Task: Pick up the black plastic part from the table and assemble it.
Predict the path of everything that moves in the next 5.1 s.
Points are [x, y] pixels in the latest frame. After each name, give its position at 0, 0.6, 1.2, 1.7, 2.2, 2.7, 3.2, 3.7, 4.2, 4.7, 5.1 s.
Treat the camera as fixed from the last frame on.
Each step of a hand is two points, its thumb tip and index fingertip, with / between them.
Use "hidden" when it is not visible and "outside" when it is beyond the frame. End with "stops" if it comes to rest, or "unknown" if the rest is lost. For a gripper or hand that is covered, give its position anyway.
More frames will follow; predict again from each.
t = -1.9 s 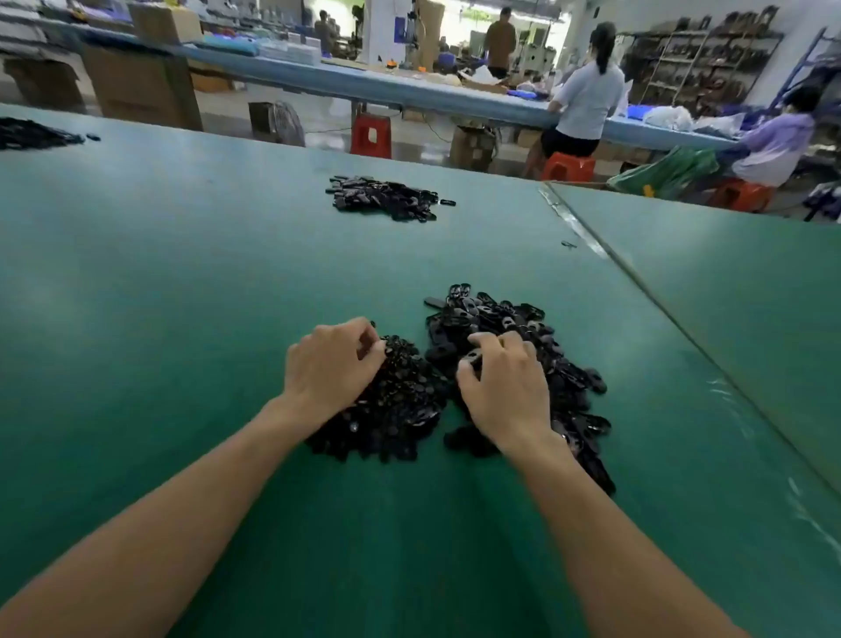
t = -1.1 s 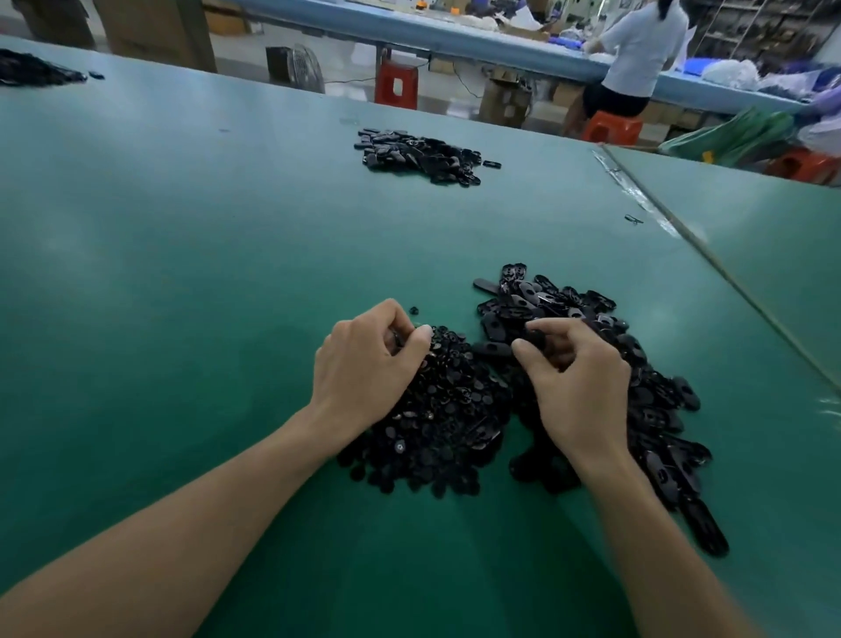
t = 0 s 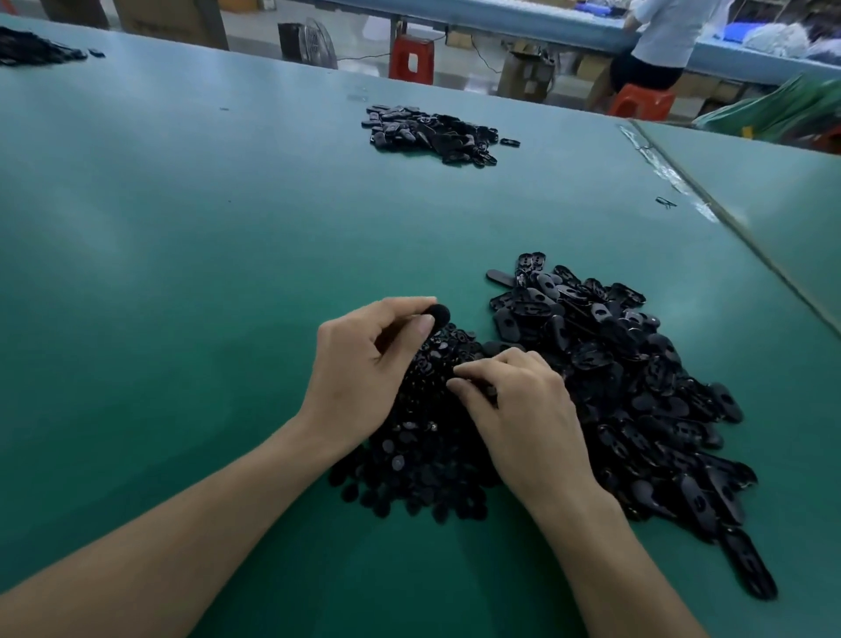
black oval plastic part: [432, 316] [431, 323] [436, 328] [436, 327] [439, 332] [454, 341] [455, 348] [452, 345] [461, 352] [460, 361] [454, 358]
left hand: [424, 316]/[438, 300] [427, 332]/[438, 308] [430, 339]/[445, 309] [428, 331]/[444, 304] [433, 337]/[442, 312] [441, 345]/[453, 324] [449, 354]/[465, 331] [444, 352]/[456, 329] [455, 363]/[468, 340] [454, 369]/[469, 346] [456, 359]/[458, 338]
right hand: [452, 376]/[454, 361] [451, 380]/[452, 367] [435, 380]/[439, 364] [473, 361]/[467, 370] [478, 375]/[467, 359] [503, 349]/[484, 346] [474, 364]/[476, 355] [476, 358]/[474, 346] [468, 362]/[479, 356] [466, 364]/[484, 380] [464, 372]/[462, 360]

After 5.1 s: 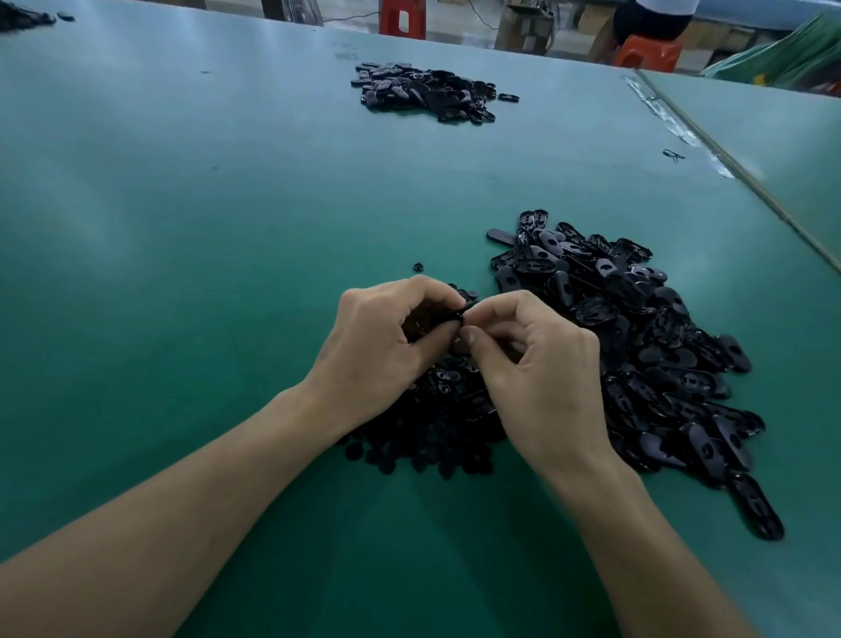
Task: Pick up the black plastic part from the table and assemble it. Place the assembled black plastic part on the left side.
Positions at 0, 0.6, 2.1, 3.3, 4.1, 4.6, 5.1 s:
black oval plastic part: [453, 317] [461, 315] [459, 322] [390, 256] [360, 287] stops
black oval plastic part: hidden hidden hidden hidden [489, 318] [471, 305] [447, 272]
left hand: [456, 319]/[456, 297] [461, 325]/[462, 298] [459, 329]/[464, 305] [379, 241]/[387, 230] [467, 298]/[465, 298] [458, 303]/[468, 287] [439, 272]/[435, 272]
right hand: [464, 331]/[461, 319] [470, 326]/[471, 309] [468, 327]/[468, 322] [454, 429]/[457, 393] [493, 315]/[500, 306] [492, 310]/[497, 315] [440, 365]/[443, 354]

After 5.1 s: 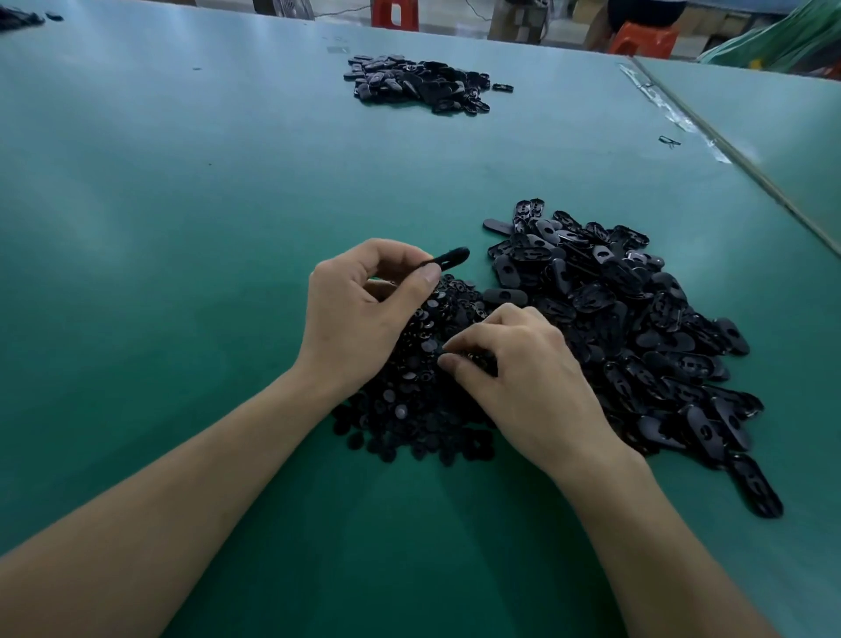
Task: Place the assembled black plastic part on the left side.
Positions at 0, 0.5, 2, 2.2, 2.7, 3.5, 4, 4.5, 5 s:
black oval plastic part: [444, 260] [439, 268] [470, 299] [473, 301] [471, 301] [473, 300] [476, 305] [473, 302] [349, 228]
left hand: [436, 261]/[432, 260] [428, 262]/[432, 241] [460, 307]/[473, 283] [462, 308]/[474, 283] [468, 308]/[471, 289] [473, 305]/[478, 282] [479, 313]/[480, 288] [473, 309]/[477, 291] [338, 216]/[343, 203]
right hand: [439, 354]/[442, 343] [470, 319]/[463, 322] [478, 309]/[488, 300] [480, 310]/[501, 304] [478, 309]/[494, 313] [479, 313]/[482, 291] [482, 315]/[487, 303] [480, 313]/[485, 297] [495, 306]/[489, 288]

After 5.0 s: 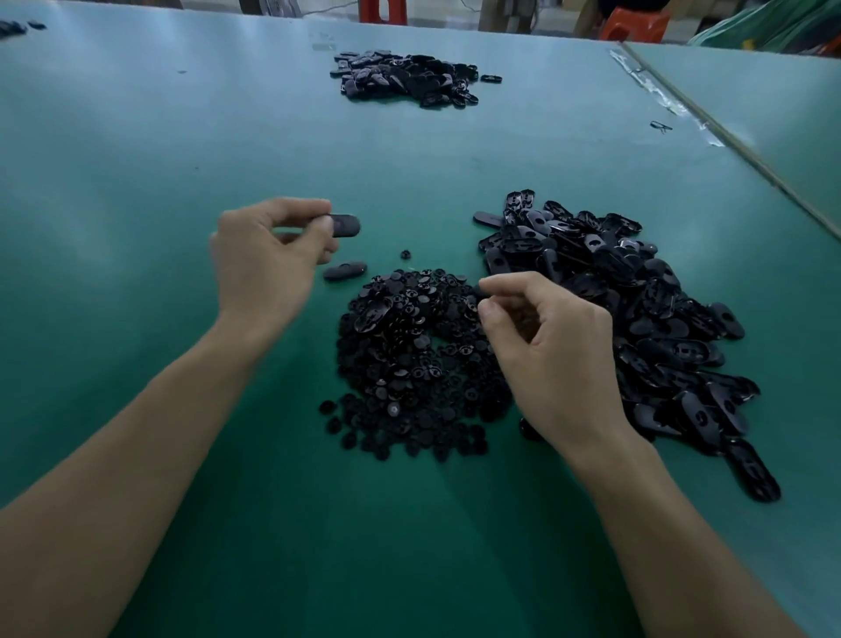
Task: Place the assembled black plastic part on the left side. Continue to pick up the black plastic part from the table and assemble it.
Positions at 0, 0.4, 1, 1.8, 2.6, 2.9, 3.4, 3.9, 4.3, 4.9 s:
black oval plastic part: [336, 226] [336, 258] stops
black oval plastic part: hidden hidden hidden [404, 262] [390, 241] [318, 240] [311, 260] stops
black oval plastic part: hidden hidden hidden [496, 288] [496, 288] [496, 288] [498, 290] [495, 288] [447, 291] [435, 267]
left hand: [326, 215]/[330, 202] [323, 239]/[315, 223] [411, 296]/[395, 295] [402, 251]/[401, 226] [381, 239]/[381, 227] [313, 218]/[301, 225] [300, 213]/[295, 216] [414, 264]/[408, 280] [450, 282]/[446, 246] [430, 268]/[433, 247]
right hand: [486, 300]/[480, 281] [476, 314]/[464, 303] [476, 311]/[466, 304] [438, 348]/[437, 345] [468, 319]/[457, 311] [472, 319]/[463, 315] [514, 288]/[508, 255] [502, 284]/[498, 266] [456, 296]/[447, 297] [466, 289]/[474, 285]

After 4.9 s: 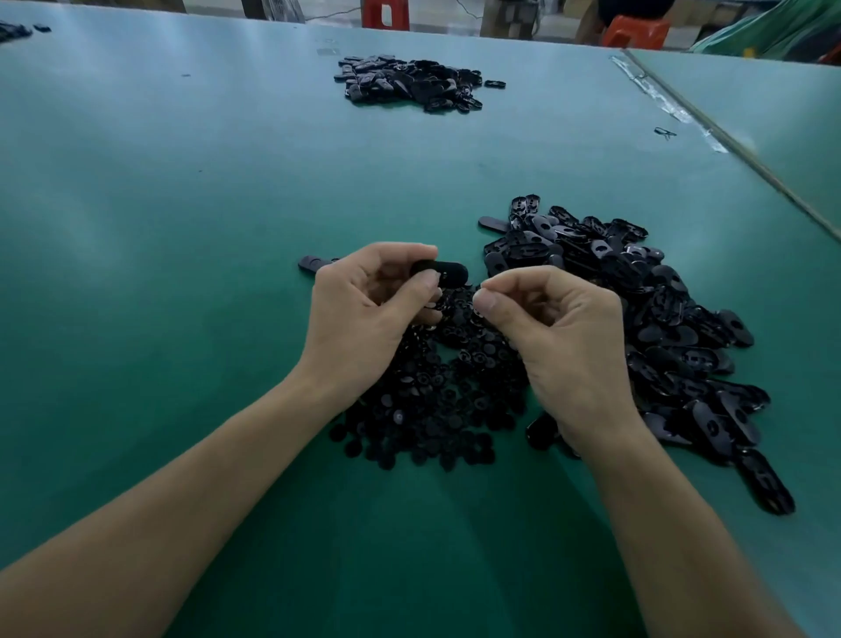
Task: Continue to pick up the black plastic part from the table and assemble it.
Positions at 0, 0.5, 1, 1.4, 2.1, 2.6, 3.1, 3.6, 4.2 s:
black oval plastic part: [440, 274] [446, 280] [458, 286] [432, 262] [458, 284] [460, 289] [450, 298] [453, 291] [458, 301]
left hand: [434, 274]/[438, 253] [435, 290]/[439, 259] [458, 296]/[451, 260] [444, 266]/[433, 262] [441, 277]/[453, 260] [454, 287]/[462, 273] [460, 306]/[458, 282] [456, 300]/[451, 273] [462, 314]/[462, 286]
right hand: [471, 296]/[480, 292] [484, 293]/[489, 277] [477, 289]/[480, 279] [475, 290]/[475, 281] [471, 295]/[471, 288] [472, 295]/[471, 289] [469, 307]/[460, 293] [467, 302]/[462, 287] [470, 312]/[472, 310]

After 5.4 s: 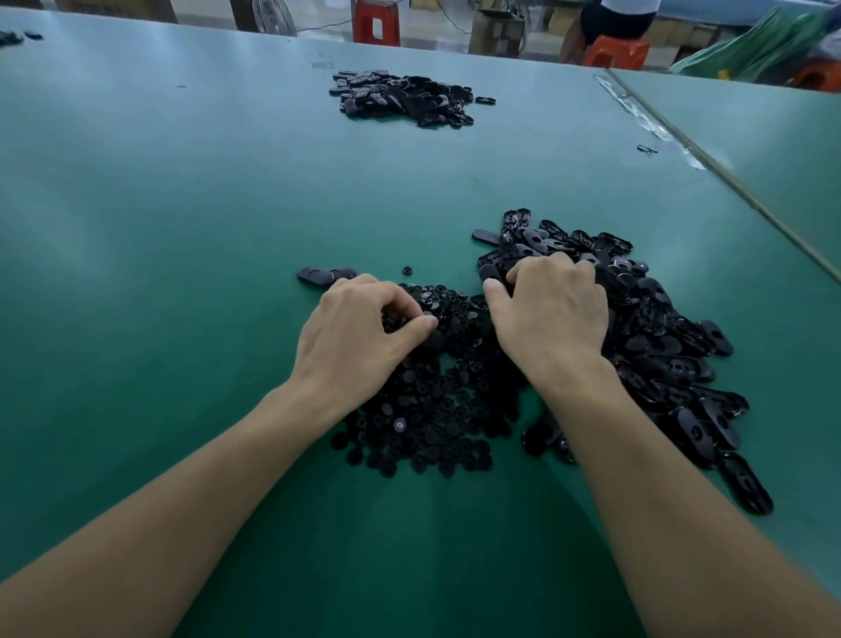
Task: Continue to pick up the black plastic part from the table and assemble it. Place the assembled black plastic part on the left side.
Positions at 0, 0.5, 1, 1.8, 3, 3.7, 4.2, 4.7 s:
black oval plastic part: [428, 338] [434, 312] [348, 257] [313, 272] stops
black oval plastic part: [493, 276] [499, 273] [520, 286] [456, 310] [428, 293] [436, 292] [423, 294] [440, 299]
left hand: [437, 311]/[422, 317] [434, 297]/[417, 313] [343, 253]/[340, 250] [454, 295]/[459, 287] [416, 299]/[424, 274] [437, 300]/[430, 261] [430, 296]/[414, 278] [430, 292]/[439, 279]
right hand: [493, 272]/[517, 277] [501, 277]/[506, 269] [514, 289]/[519, 291] [459, 320]/[463, 278] [464, 309]/[456, 293] [471, 307]/[473, 293] [464, 311]/[461, 299] [452, 314]/[453, 304]

